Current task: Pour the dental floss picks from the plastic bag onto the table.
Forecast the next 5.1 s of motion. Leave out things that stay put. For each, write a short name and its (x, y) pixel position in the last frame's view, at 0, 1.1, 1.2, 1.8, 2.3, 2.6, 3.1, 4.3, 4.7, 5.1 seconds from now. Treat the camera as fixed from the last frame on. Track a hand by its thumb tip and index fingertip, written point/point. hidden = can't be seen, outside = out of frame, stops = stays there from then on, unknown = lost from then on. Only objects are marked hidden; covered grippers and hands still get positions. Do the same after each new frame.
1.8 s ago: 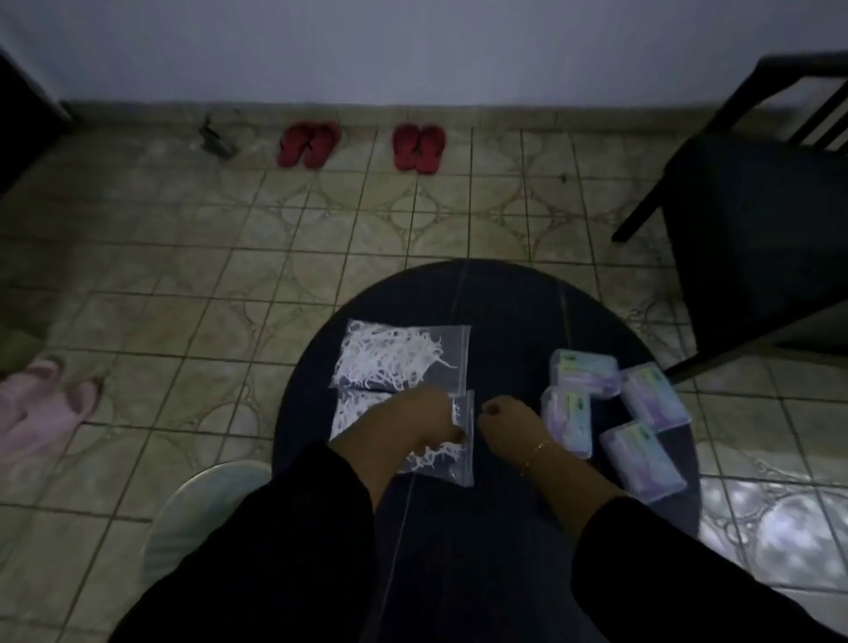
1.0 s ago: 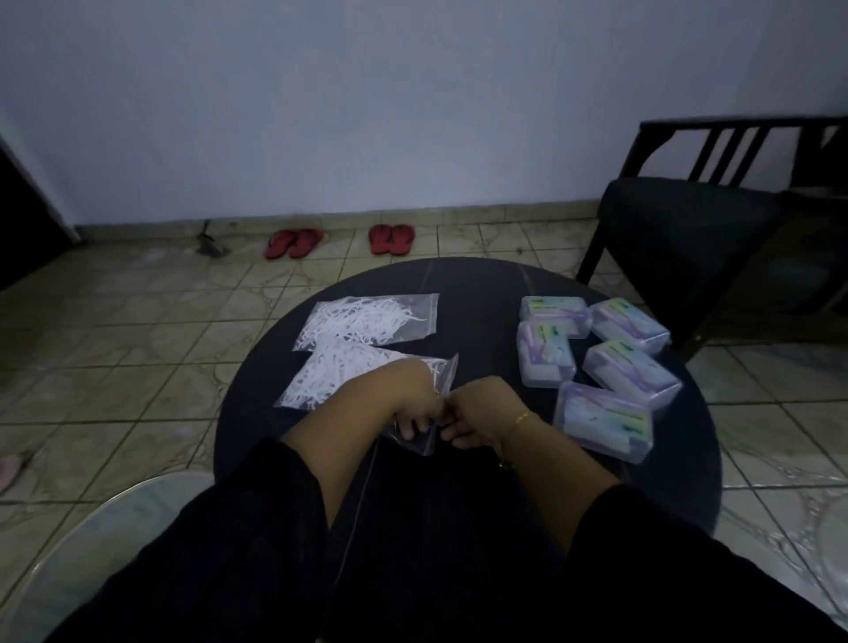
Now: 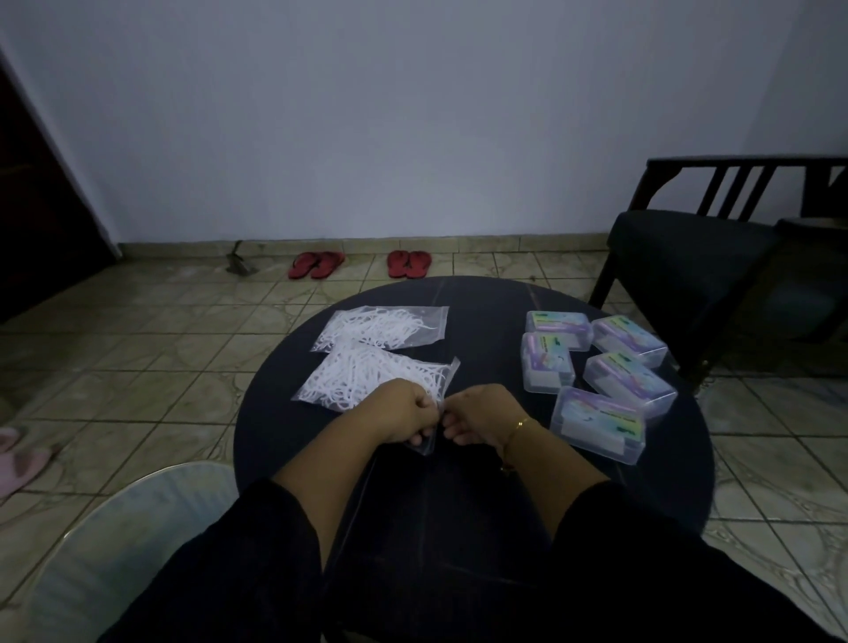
clear zip bag of floss picks: (374, 382) (368, 384) (372, 384) (397, 383) (397, 381) (397, 378) (381, 376) (368, 376) (360, 370) (364, 367)
left hand: (432, 412)/(432, 425) (424, 392)/(418, 406) (411, 385)/(409, 396) (427, 409)/(407, 375) (399, 421)/(392, 335) (398, 410)/(381, 349) (386, 399)/(366, 338) (365, 392)/(344, 333) (353, 386)/(334, 328) (351, 388)/(343, 321)
right hand: (444, 409)/(443, 419) (448, 398)/(440, 412) (453, 403)/(446, 417) (462, 386)/(455, 394) (467, 386)/(461, 387) (471, 386)/(472, 383) (432, 408)/(438, 403) (434, 398)/(460, 367) (466, 398)/(467, 392) (420, 411)/(434, 387)

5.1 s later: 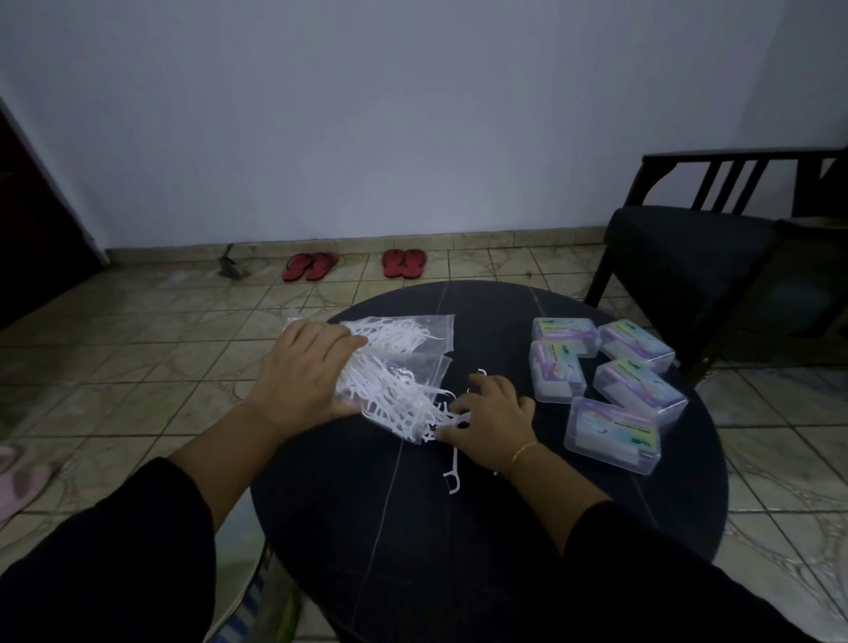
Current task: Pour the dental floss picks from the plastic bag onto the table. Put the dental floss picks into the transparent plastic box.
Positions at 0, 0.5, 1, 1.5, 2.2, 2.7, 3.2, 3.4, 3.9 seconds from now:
clear zip bag of floss picks: (376, 384) (377, 377) (375, 378) (376, 363) (374, 357) (369, 396) (372, 403) (336, 401) (357, 406)
heap of white floss picks: (444, 418) (452, 417) (456, 422) (462, 424) (452, 422) (458, 421) (458, 423) (473, 426) (473, 426)
left hand: (364, 407)/(353, 340) (374, 399)/(355, 334) (370, 402)/(350, 331) (377, 382)/(360, 314) (382, 378)/(350, 315) (376, 418)/(350, 358) (391, 439)/(383, 343) (446, 448)/(432, 342) (602, 460)/(573, 379)
right hand: (434, 427)/(446, 401) (438, 427)/(455, 376) (461, 418)/(472, 369) (442, 413)/(446, 393) (440, 411)/(446, 403) (467, 413)/(473, 390) (470, 407)/(485, 366) (512, 418)/(512, 373) (615, 457)/(602, 410)

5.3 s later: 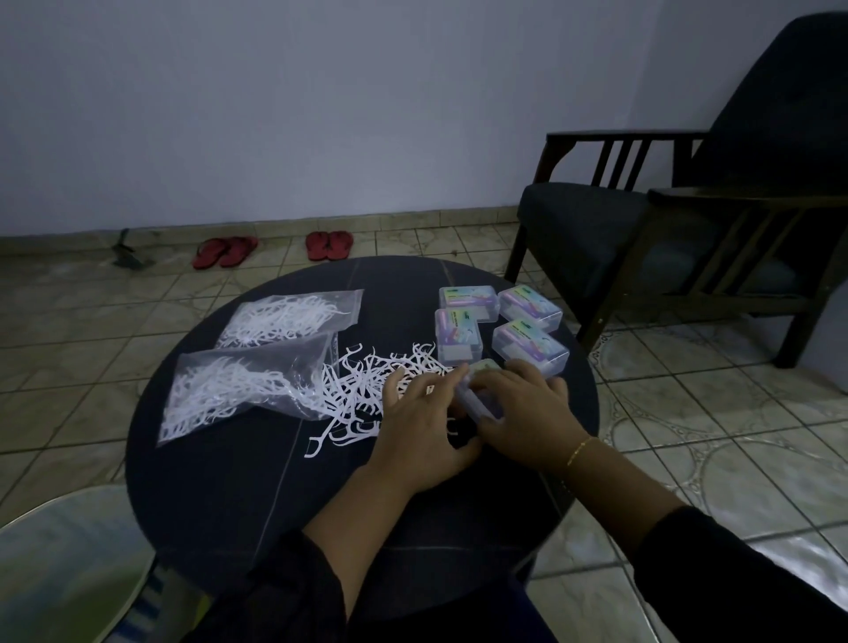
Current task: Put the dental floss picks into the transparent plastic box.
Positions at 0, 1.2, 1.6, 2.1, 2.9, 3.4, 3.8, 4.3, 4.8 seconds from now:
transparent plastic box with labelled lid: (482, 391) (487, 399) (488, 406) (492, 403) (484, 414) stops
small bunch of white floss picks: hidden hidden hidden hidden hidden hidden (434, 383) (481, 389) (472, 397)
left hand: (486, 432)/(467, 359) (484, 414)/(437, 341) (491, 422)/(441, 338) (487, 421)/(457, 376) (400, 432)/(379, 390) (406, 431)/(386, 384) (398, 430)/(385, 395) (388, 428)/(394, 377) (398, 413)/(402, 391)
right hand: (468, 407)/(461, 377) (481, 436)/(459, 389) (486, 379)/(471, 349) (488, 356)/(473, 315) (424, 393)/(414, 378) (406, 400)/(424, 396) (429, 373)/(435, 376) (490, 389)/(491, 376) (480, 398)/(478, 386)

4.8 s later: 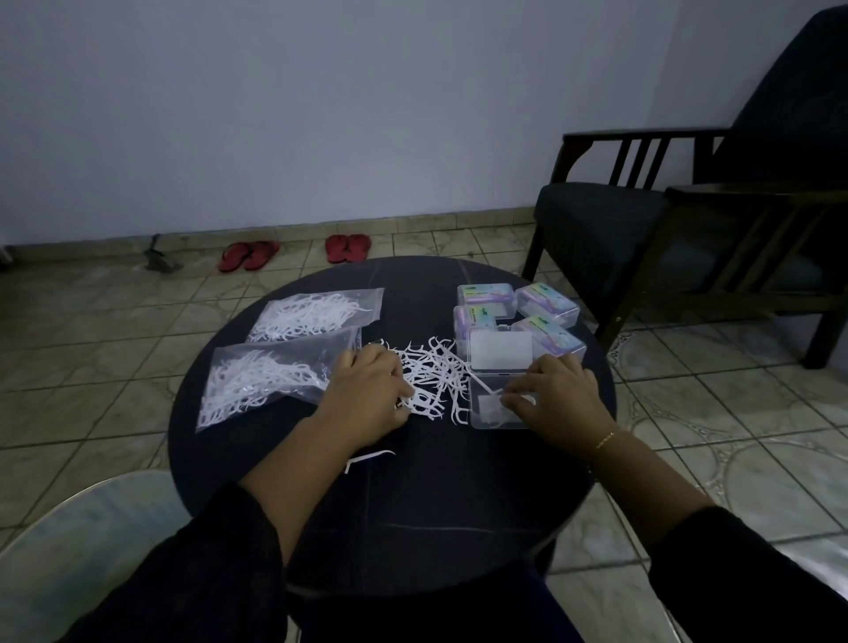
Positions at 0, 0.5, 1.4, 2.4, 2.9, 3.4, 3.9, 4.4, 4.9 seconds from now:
white floss pick: (368, 457) (368, 457) (368, 457) (368, 457) (368, 457) (336, 462) (344, 424) (385, 409) (429, 393)
small bunch of white floss picks: hidden hidden hidden hidden hidden hidden hidden (435, 376) (512, 365)
left hand: (418, 404)/(423, 383) (421, 387)/(421, 378) (455, 362)/(463, 348) (505, 394)/(498, 382) (418, 382)/(420, 378) (372, 464)/(340, 405) (359, 419)/(355, 420) (363, 428)/(350, 433) (377, 418)/(368, 418)
right hand: (498, 390)/(496, 379) (501, 380)/(501, 372) (526, 381)/(525, 369) (530, 384)/(525, 383) (482, 381)/(480, 368) (397, 415)/(422, 381) (412, 392)/(425, 387) (423, 370)/(424, 363) (503, 364)/(501, 354)

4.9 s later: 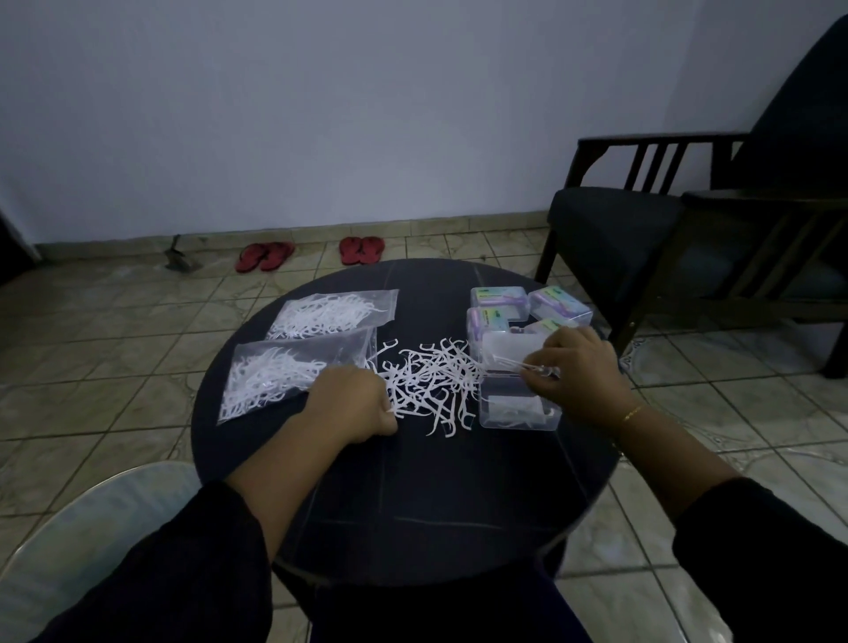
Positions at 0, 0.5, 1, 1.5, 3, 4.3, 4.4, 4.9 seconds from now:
white floss pick: (447, 388) (492, 372) (553, 375) hidden hidden hidden hidden hidden
small bunch of white floss picks: (525, 366) (514, 403) hidden hidden hidden hidden hidden hidden
left hand: (392, 416)/(382, 416) (470, 369)/(462, 371) (527, 381)/(524, 381) (433, 412)/(469, 401) (405, 387)/(414, 370) (419, 392)/(414, 377) (419, 388)/(402, 392) (421, 389)/(402, 394)
right hand: (516, 365)/(514, 355) (516, 396)/(514, 376) (534, 395)/(530, 365) (510, 393)/(506, 380) (437, 399)/(456, 393) (512, 387)/(516, 385) (516, 391)/(517, 384) (506, 397)/(506, 387)

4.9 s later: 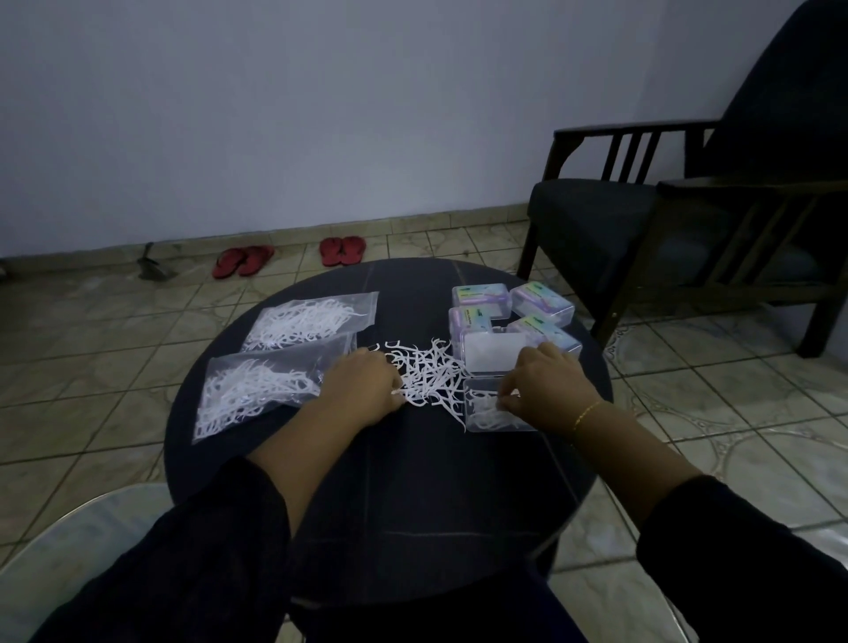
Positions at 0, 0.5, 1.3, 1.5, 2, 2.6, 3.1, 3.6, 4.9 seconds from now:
small bunch of white floss picks: hidden hidden (410, 387) (411, 387) (413, 386) (419, 354) (450, 341) (516, 367) (487, 386)
left hand: (404, 394)/(385, 401) (410, 399)/(394, 370) (409, 393)/(389, 379) (407, 389)/(398, 380) (412, 386)/(403, 375) (421, 356)/(410, 355) (443, 345)/(433, 345) (507, 370)/(496, 366) (469, 386)/(473, 378)
right hand: (491, 399)/(491, 389) (450, 380)/(444, 364) (419, 375)/(413, 363) (420, 373)/(414, 364) (431, 335)/(439, 350) (482, 367)/(494, 374) (494, 380)/(495, 365) (547, 363)/(529, 361) (502, 381)/(497, 364)

